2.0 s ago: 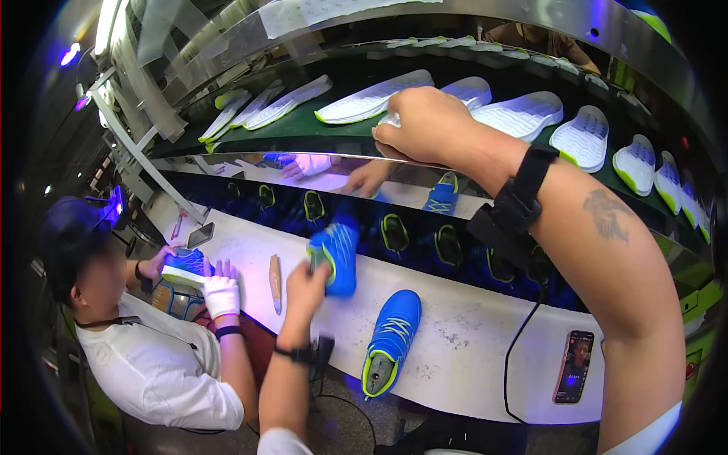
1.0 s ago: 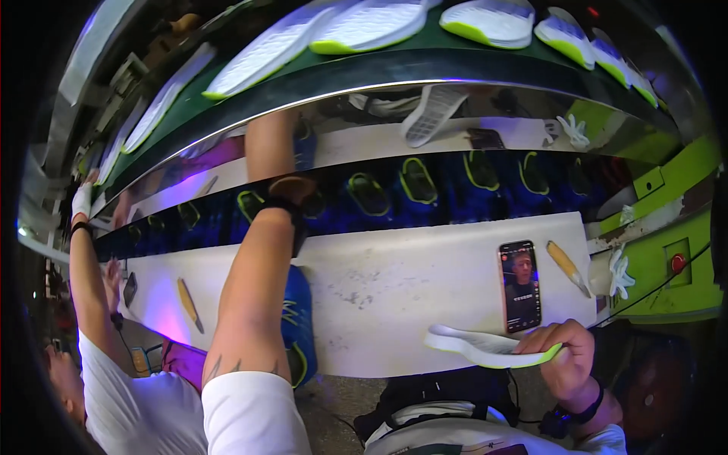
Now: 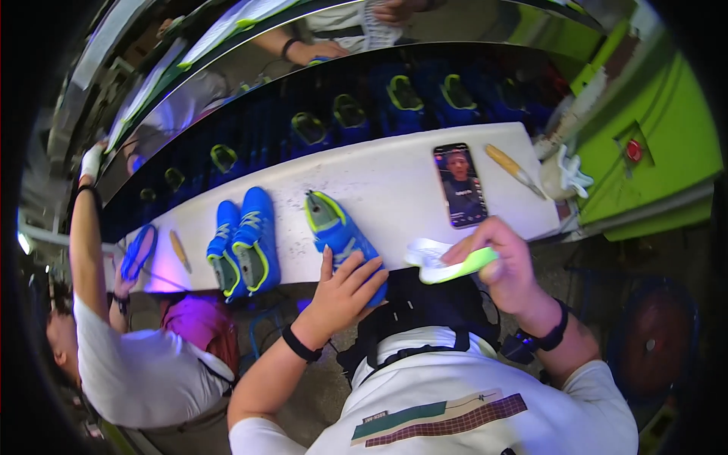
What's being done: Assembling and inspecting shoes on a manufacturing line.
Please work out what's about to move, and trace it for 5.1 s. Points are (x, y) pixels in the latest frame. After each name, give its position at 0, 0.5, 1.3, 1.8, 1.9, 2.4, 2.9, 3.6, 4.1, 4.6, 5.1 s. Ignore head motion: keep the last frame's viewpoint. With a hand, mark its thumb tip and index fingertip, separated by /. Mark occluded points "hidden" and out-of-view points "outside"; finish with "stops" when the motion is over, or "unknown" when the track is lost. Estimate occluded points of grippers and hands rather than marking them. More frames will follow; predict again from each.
blue shoe upper on a last: (344, 245) (386, 241) (395, 280) (416, 270) (410, 259) (429, 248) (443, 234) (354, 288) (371, 289) (352, 285) (357, 247)
white and lime sole: (449, 260) (410, 283) (416, 328) (446, 315) (448, 300) (449, 282) (470, 255) (365, 318) (379, 337) (360, 325) (381, 277)
left hand: (375, 294)/(379, 267) (382, 272)/(349, 243) (412, 337)/(379, 331) (432, 327)/(398, 323) (443, 316)/(410, 311) (442, 296)/(419, 282) (459, 276)/(440, 255) (374, 343)/(332, 302) (393, 361)/(343, 319) (352, 342)/(329, 312) (334, 311)/(305, 252)
right hand: (491, 270)/(471, 252) (406, 280)/(422, 268) (421, 345)/(443, 306) (453, 317)/(443, 255) (448, 296)/(424, 257) (488, 228)/(460, 246) (488, 242)/(491, 211) (380, 324)/(375, 278) (390, 335)/(403, 311) (369, 311)/(380, 288) (398, 253)/(395, 201)

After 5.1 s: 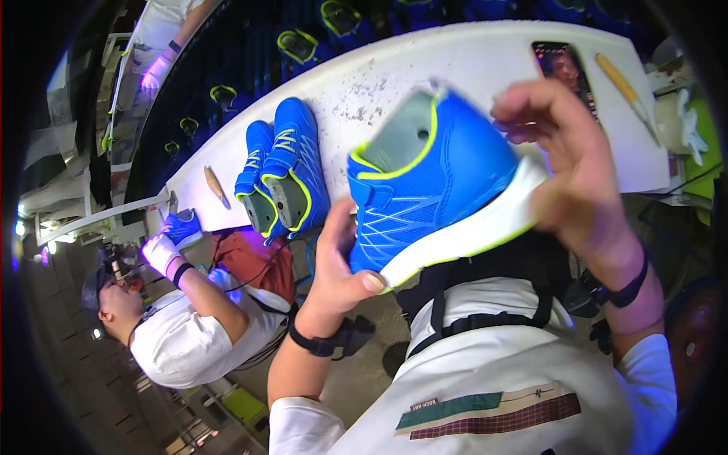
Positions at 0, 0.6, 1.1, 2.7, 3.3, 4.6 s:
blue shoe upper on a last: (430, 182) (365, 151) (364, 181) (417, 120) hidden hidden
white and lime sole: (466, 233) (411, 122) (440, 132) (436, 170) hidden hidden
left hand: (392, 278)/(355, 181) (422, 199)/(371, 123) (371, 209)/(339, 157) (300, 152)/(313, 115) (318, 36)/(302, 39) (489, 202)/(454, 143)
right hand: (503, 209)/(494, 111) (405, 182)/(366, 109) (454, 128)/(423, 51) (508, 174)/(481, 78) unknown

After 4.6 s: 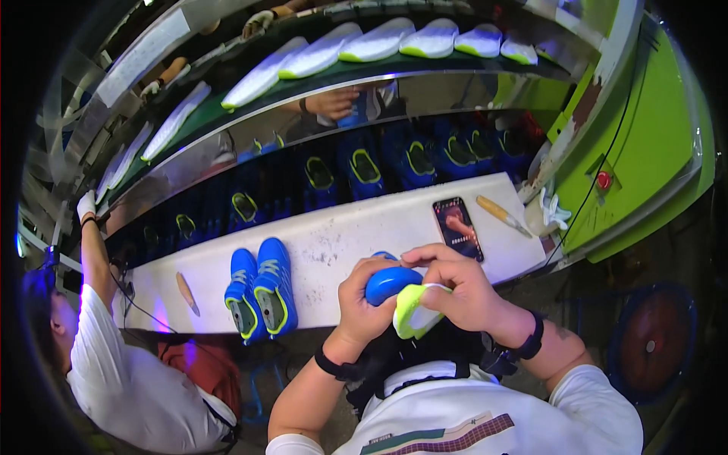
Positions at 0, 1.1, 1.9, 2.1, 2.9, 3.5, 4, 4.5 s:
blue shoe upper on a last: (390, 282) (411, 307) (426, 280) (435, 273) (433, 264) (379, 325) (397, 316) (378, 307)
white and lime sole: (417, 311) (434, 347) (449, 308) (455, 296) (455, 278) (393, 362) (410, 367) (381, 349)
left hand: (408, 291)/(388, 266) (429, 354)/(401, 355) (448, 321)/(425, 310) (442, 314)/(424, 301) (440, 303)/(424, 284) (397, 387)/(354, 350) (428, 388)/(395, 341) (392, 356)/(370, 334)
right hand: (419, 295)/(426, 290) (438, 359)/(454, 329) (472, 285)/(454, 273) (488, 263)/(474, 255) (467, 258)/(468, 228) (397, 361)/(412, 332) (416, 351)/(431, 344) (387, 353)/(400, 330)

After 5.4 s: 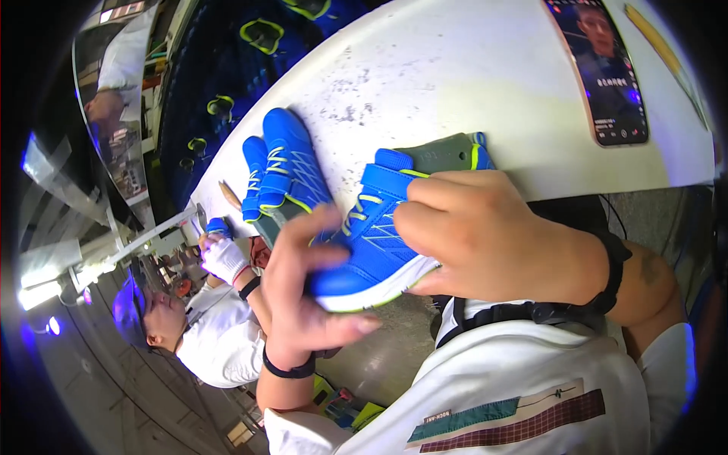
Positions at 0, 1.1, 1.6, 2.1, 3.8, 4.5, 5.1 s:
blue shoe upper on a last: (387, 222) (302, 194) (347, 208) (434, 146) hidden hidden hidden
white and lime sole: (392, 284) (315, 159) (365, 177) (511, 110) hidden hidden hidden
blue shoe upper on a last: hidden hidden hidden hidden hidden (402, 114) (459, 268)
white and lime sole: hidden hidden hidden hidden hidden (521, 152) (498, 361)
left hand: (383, 302)/(337, 236) (384, 221)/(320, 157) (384, 236)/(329, 190) (490, 195)/(354, 112) outside (507, 184)/(494, 129) (483, 288)/(426, 207)
right hand: (423, 281)/(418, 240) (325, 232)/(285, 156) (373, 214)/(283, 86) (340, 41)/outside (107, 91)/(109, 56) unknown

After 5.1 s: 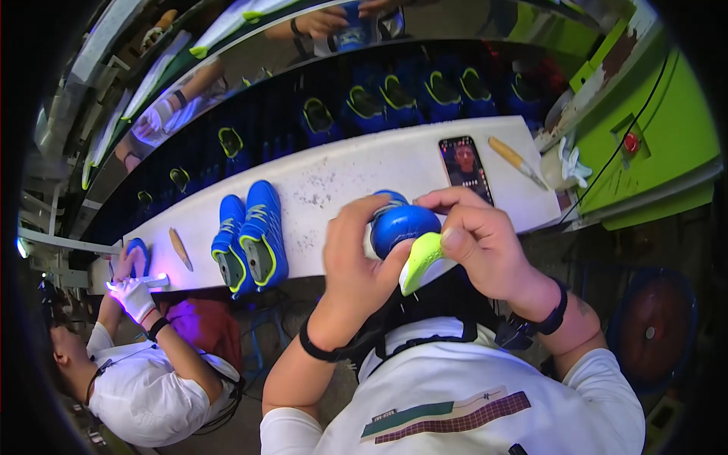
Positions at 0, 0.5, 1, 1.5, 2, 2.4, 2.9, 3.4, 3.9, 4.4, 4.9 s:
blue shoe upper on a last: (400, 225) (406, 247) (405, 264) (410, 235) (437, 215) (437, 217) (359, 275) (369, 275) (339, 275) (379, 212) (323, 210)
white and lime sole: (425, 262) (427, 294) (426, 316) (450, 282) (465, 241) (464, 238) (374, 310) (378, 320) (345, 314) (414, 244) (355, 192)
left hand: (409, 243)/(384, 213) (421, 310)/(392, 295) (425, 331)/(391, 320) (452, 296)/(421, 285) (449, 263)/(431, 246) (453, 259)/(436, 233) (387, 332)/(340, 292) (388, 335)/(350, 302) (340, 345)/(305, 295) (367, 282)/(320, 222) (355, 252)/(319, 194)
right hand: (434, 240)/(441, 245) (434, 299)/(454, 276) (434, 328)/(453, 296) (451, 267)/(428, 243) (499, 204)/(480, 197) (479, 226)/(480, 186) (392, 303)/(399, 272) (389, 311)/(400, 287) (371, 306)/(370, 278) (441, 192)/(416, 166) (347, 231)/(327, 173)

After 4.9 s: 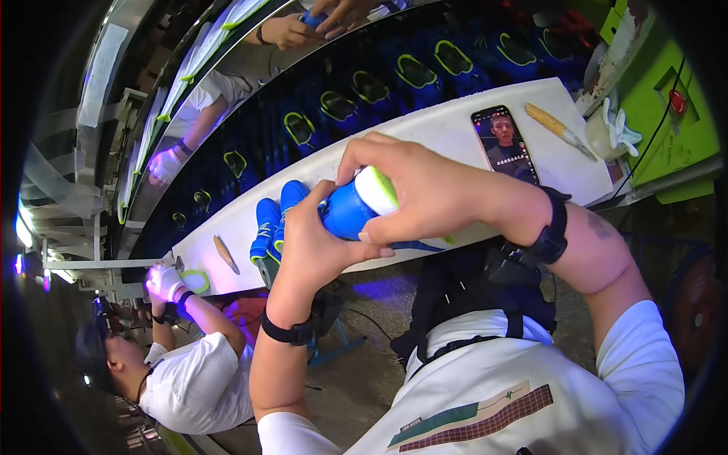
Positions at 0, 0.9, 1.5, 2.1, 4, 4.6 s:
blue shoe upper on a last: (348, 212) (366, 231) (380, 254) (373, 270) hidden hidden
white and lime sole: (377, 190) (389, 204) (393, 289) (382, 296) hidden hidden
blue shoe upper on a last: hidden hidden hidden hidden (339, 143) (396, 214)
white and lime sole: hidden hidden hidden hidden (169, 75) (471, 174)
left hand: (388, 251)/(345, 192) (405, 252)/(357, 220) (394, 331)/(342, 243) (383, 309)/(337, 274) (310, 135)/(312, 131) (455, 246)/(441, 207)
right hand: (371, 234)/(345, 173) (396, 242)/(344, 165) (426, 278)/(406, 215) (422, 284)/(422, 260) (166, 93)/(168, 80) (492, 153)/(490, 147)

